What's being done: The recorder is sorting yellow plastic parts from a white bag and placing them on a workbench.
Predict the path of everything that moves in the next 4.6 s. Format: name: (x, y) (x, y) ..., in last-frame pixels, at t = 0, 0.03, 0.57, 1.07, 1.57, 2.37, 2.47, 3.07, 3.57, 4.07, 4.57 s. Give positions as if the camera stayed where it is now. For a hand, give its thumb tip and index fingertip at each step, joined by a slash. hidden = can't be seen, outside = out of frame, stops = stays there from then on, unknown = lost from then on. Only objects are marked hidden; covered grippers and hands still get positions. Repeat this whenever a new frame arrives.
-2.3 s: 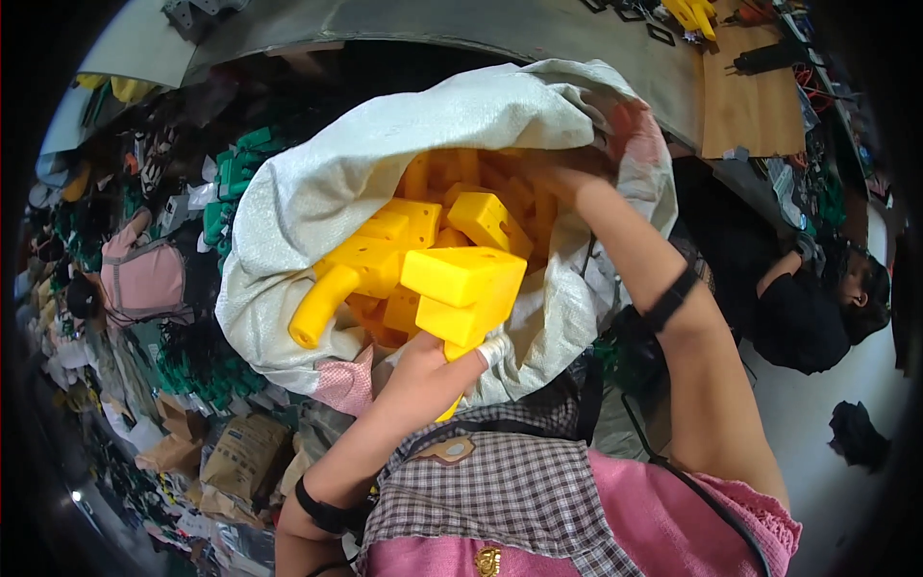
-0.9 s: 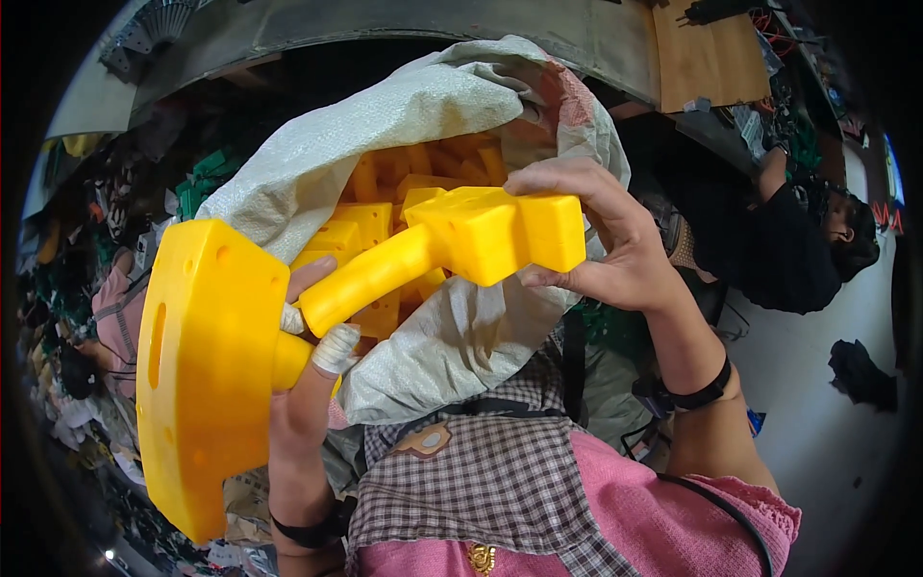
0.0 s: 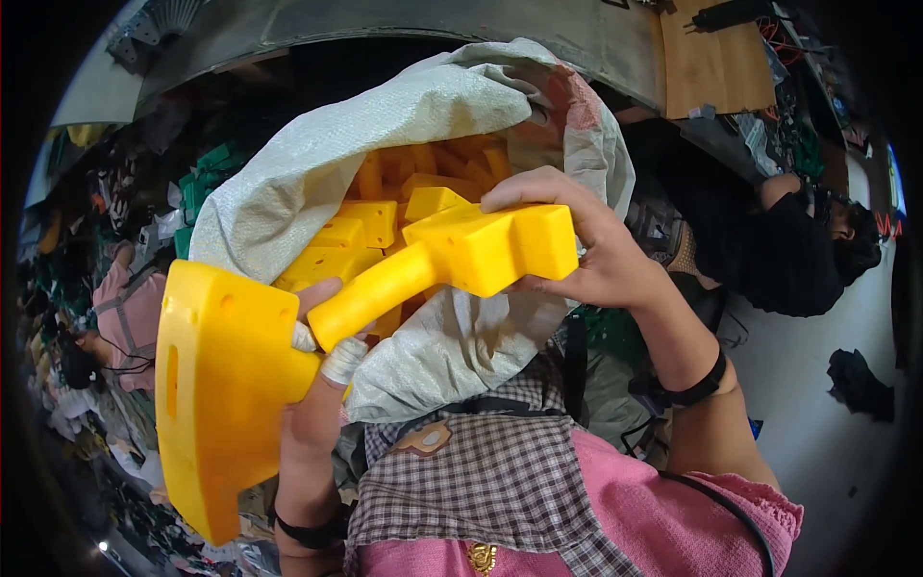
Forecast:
white woven bag: (415, 228) (415, 228) (415, 228) (415, 228) (415, 228) (415, 228) (415, 228) (415, 228) (436, 272) (431, 226) (431, 226)
yellow plastic handle part: (231, 387) (233, 389) (226, 387) (375, 240) (491, 72) hidden hidden hidden hidden hidden hidden
yellow plastic handle part: (464, 252) (467, 252) (476, 264) (502, 278) (575, 25) hidden hidden hidden hidden hidden hidden
yellow plastic handle part: hidden hidden hidden hidden hidden hidden hidden hidden (454, 308) (452, 340) (439, 335)
left hand: (344, 330)/(321, 284) (347, 331)/(324, 284) (339, 343)/(323, 292) (421, 344)/(431, 301) (549, 133)/(523, 80) (426, 185)/(427, 160) (413, 132)/(404, 128) (467, 290)/(475, 276) (475, 340)/(445, 290) (441, 367)/(428, 322) (438, 366)/(411, 319)
right hand: (508, 288)/(496, 207) (509, 289)/(496, 208) (519, 295)/(501, 222) (540, 308)/(488, 227) (555, 97)/(501, 100) outside (580, 56)/(562, 65) (531, 222)/(526, 195) (536, 309)/(542, 253) (498, 216)/(500, 174) (476, 214)/(474, 161)

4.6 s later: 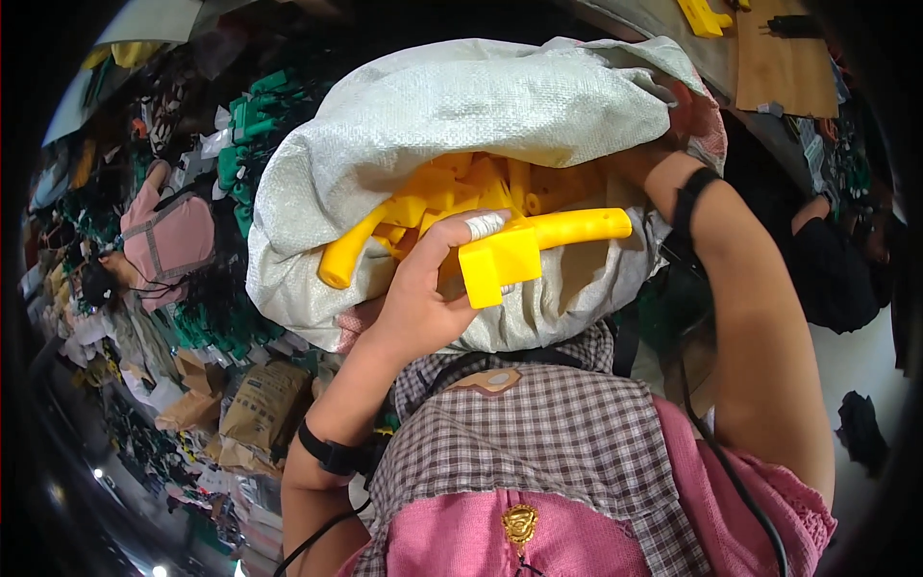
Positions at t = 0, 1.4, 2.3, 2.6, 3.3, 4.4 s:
white woven bag: (476, 195) (476, 195) (476, 195) (476, 195) (552, 54) (486, 111)
yellow plastic handle part: (516, 252) (501, 290) outside outside hidden hidden
yellow plastic handle part: hidden (616, 221) outside hidden hidden hidden
left hand: (507, 288)/(492, 228) (489, 308)/(508, 245) unknown
right hand: (561, 148)/(563, 100) (611, 142)/(570, 175) outside unknown

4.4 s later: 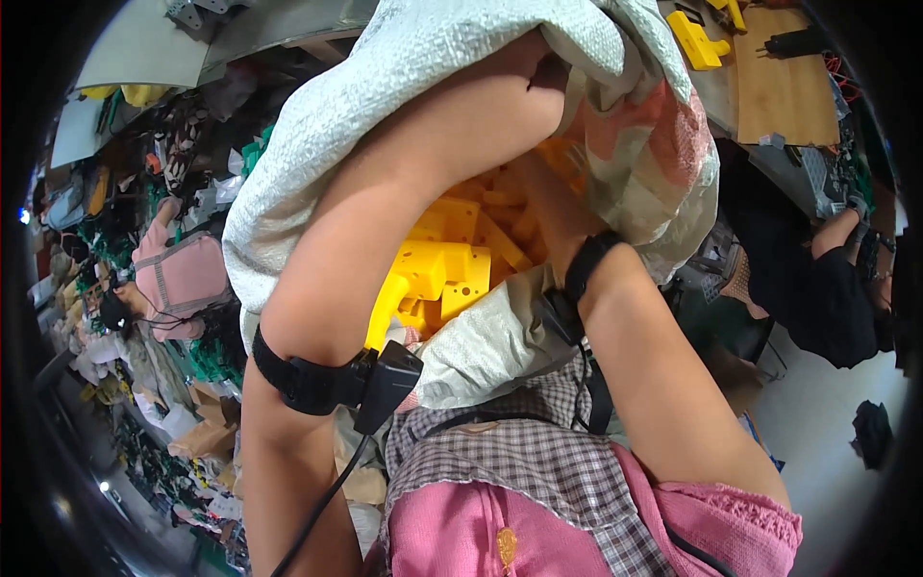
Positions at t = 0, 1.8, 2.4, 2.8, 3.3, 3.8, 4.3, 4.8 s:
white woven bag: (469, 195) (454, 244) stops
yellow plastic handle part: hidden (485, 243) (473, 296) (462, 323) (489, 346) (483, 297) stops
yellow plastic handle part: hidden hidden hidden hidden hidden (492, 272) (457, 305) (328, 430)
left hand: (551, 33)/outside (402, 314)/(381, 228) (431, 337)/(437, 267) (437, 363)/(434, 295) (459, 386)/(477, 337) (436, 307)/(392, 225) (451, 352)/(437, 270) (313, 474)/(291, 386)
right hand: (465, 144)/(467, 135) (506, 216)/(509, 278) (484, 251)/(503, 321) (472, 221)/(489, 244) (470, 197)/(455, 162) (556, 216)/(551, 250) (522, 246)/(517, 285) (457, 221)/(448, 184)

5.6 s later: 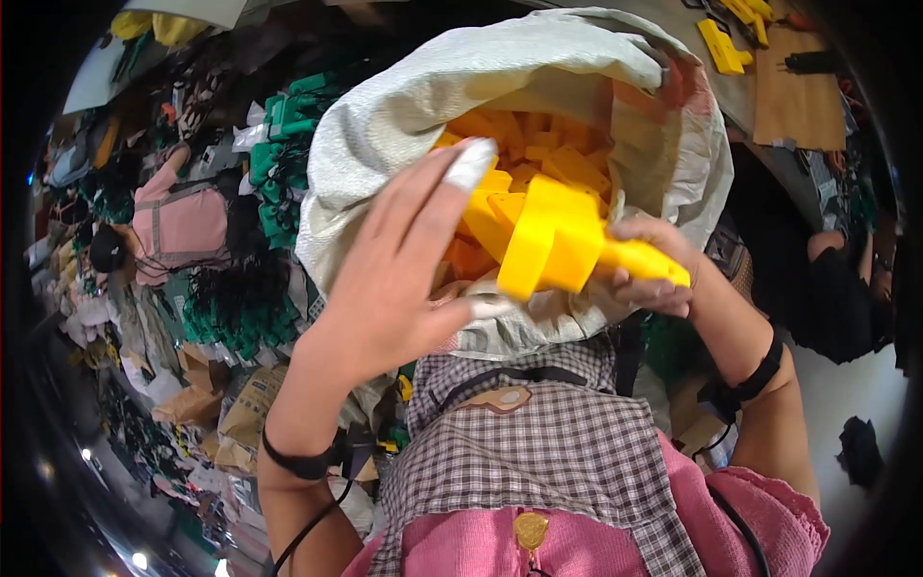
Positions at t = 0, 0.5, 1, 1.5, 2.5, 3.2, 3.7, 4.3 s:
yellow plastic handle part: (565, 239) (536, 298) (516, 379) (497, 347) (422, 282) (544, 365) (447, 400) (326, 428)
yellow plastic handle part: hidden hidden hidden hidden hidden (618, 278) (461, 299) (372, 394)
left hand: (468, 285)/(482, 165) (512, 337)/(535, 259) (511, 409)/(511, 347) (499, 381)/(477, 316) (445, 278)/(428, 233) (526, 384)/(561, 342) (441, 428)/(435, 365) (328, 432)/(315, 403)
right hand: (604, 220)/(612, 271) (565, 244)/(600, 301) (480, 225)/(471, 152) (463, 177)/(456, 153) (459, 160)/(462, 148) (563, 220)/(526, 250) (516, 249)/(517, 283) (441, 214)/(453, 190)

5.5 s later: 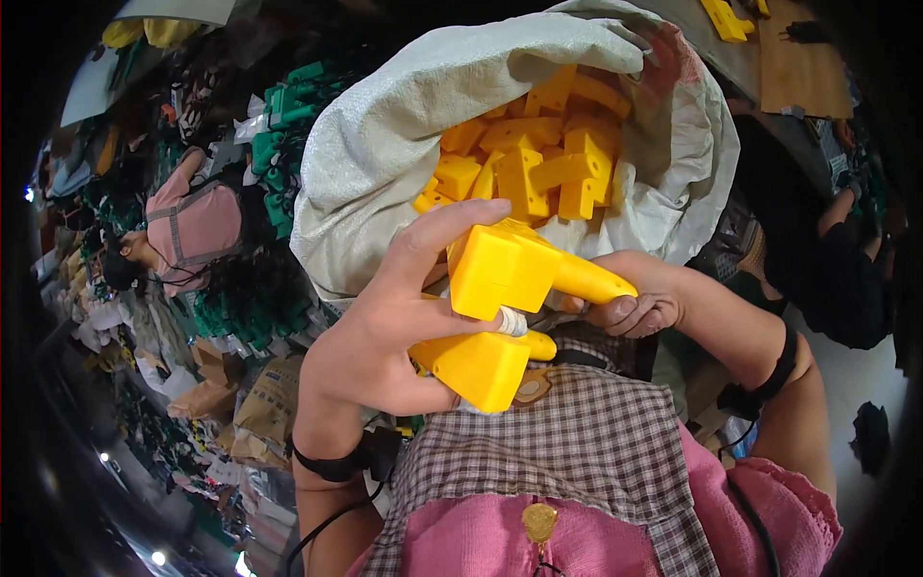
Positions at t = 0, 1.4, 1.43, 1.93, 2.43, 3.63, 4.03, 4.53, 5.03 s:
yellow plastic handle part: (479, 364) (423, 427) (438, 418) (496, 328) (442, 363) (418, 399) (446, 376) (487, 351) (524, 410)
yellow plastic handle part: hidden (458, 224) (459, 221) (530, 246) (447, 263) (570, 203) (637, 209) (628, 217) (599, 293)
left hand: (475, 384)/(496, 330) (404, 448)/(410, 385) (417, 436)/(427, 376) (495, 346)/(518, 275) (433, 384)/(446, 320) (431, 436)/(424, 339) (477, 416)/(454, 320) (500, 402)/(520, 332) (517, 409)/(558, 385)
right hand: (576, 277)/(572, 306) (460, 242)/(469, 207) (465, 244)/(476, 204) (517, 280)/(519, 172) (512, 269)/(484, 165) (609, 240)/(577, 168) (683, 210)/(589, 175) (651, 190)/(559, 192) (606, 244)/(543, 227)

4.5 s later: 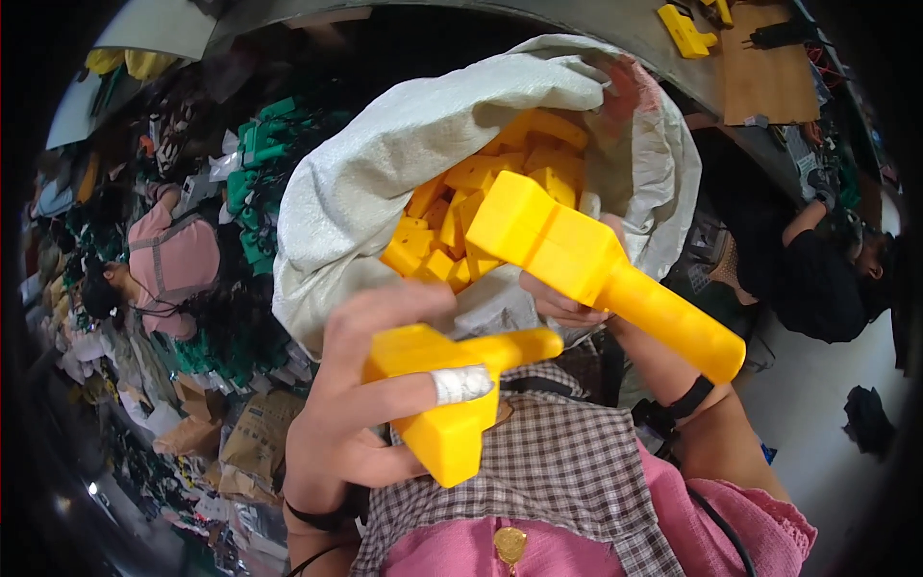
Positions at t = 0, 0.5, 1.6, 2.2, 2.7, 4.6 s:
white woven bag: (487, 199) (487, 199) (487, 199) (487, 199) (487, 199) (468, 220)
yellow plastic handle part: (444, 397) (485, 446) (459, 380) (483, 346) (524, 364) hidden
yellow plastic handle part: (577, 257) (550, 333) (473, 288) (497, 257) (518, 275) hidden
left hand: (462, 440)/(470, 380) (480, 444)/(511, 423) (473, 400)/(480, 343) (485, 380)/(492, 304) (516, 390)/(547, 317) (412, 307)/(411, 289)
right hand: (600, 227)/(509, 238) (558, 283)/(499, 270) (556, 302)/(540, 260) (545, 345)/(544, 252) (578, 355)/(544, 267) (577, 167)/(556, 166)

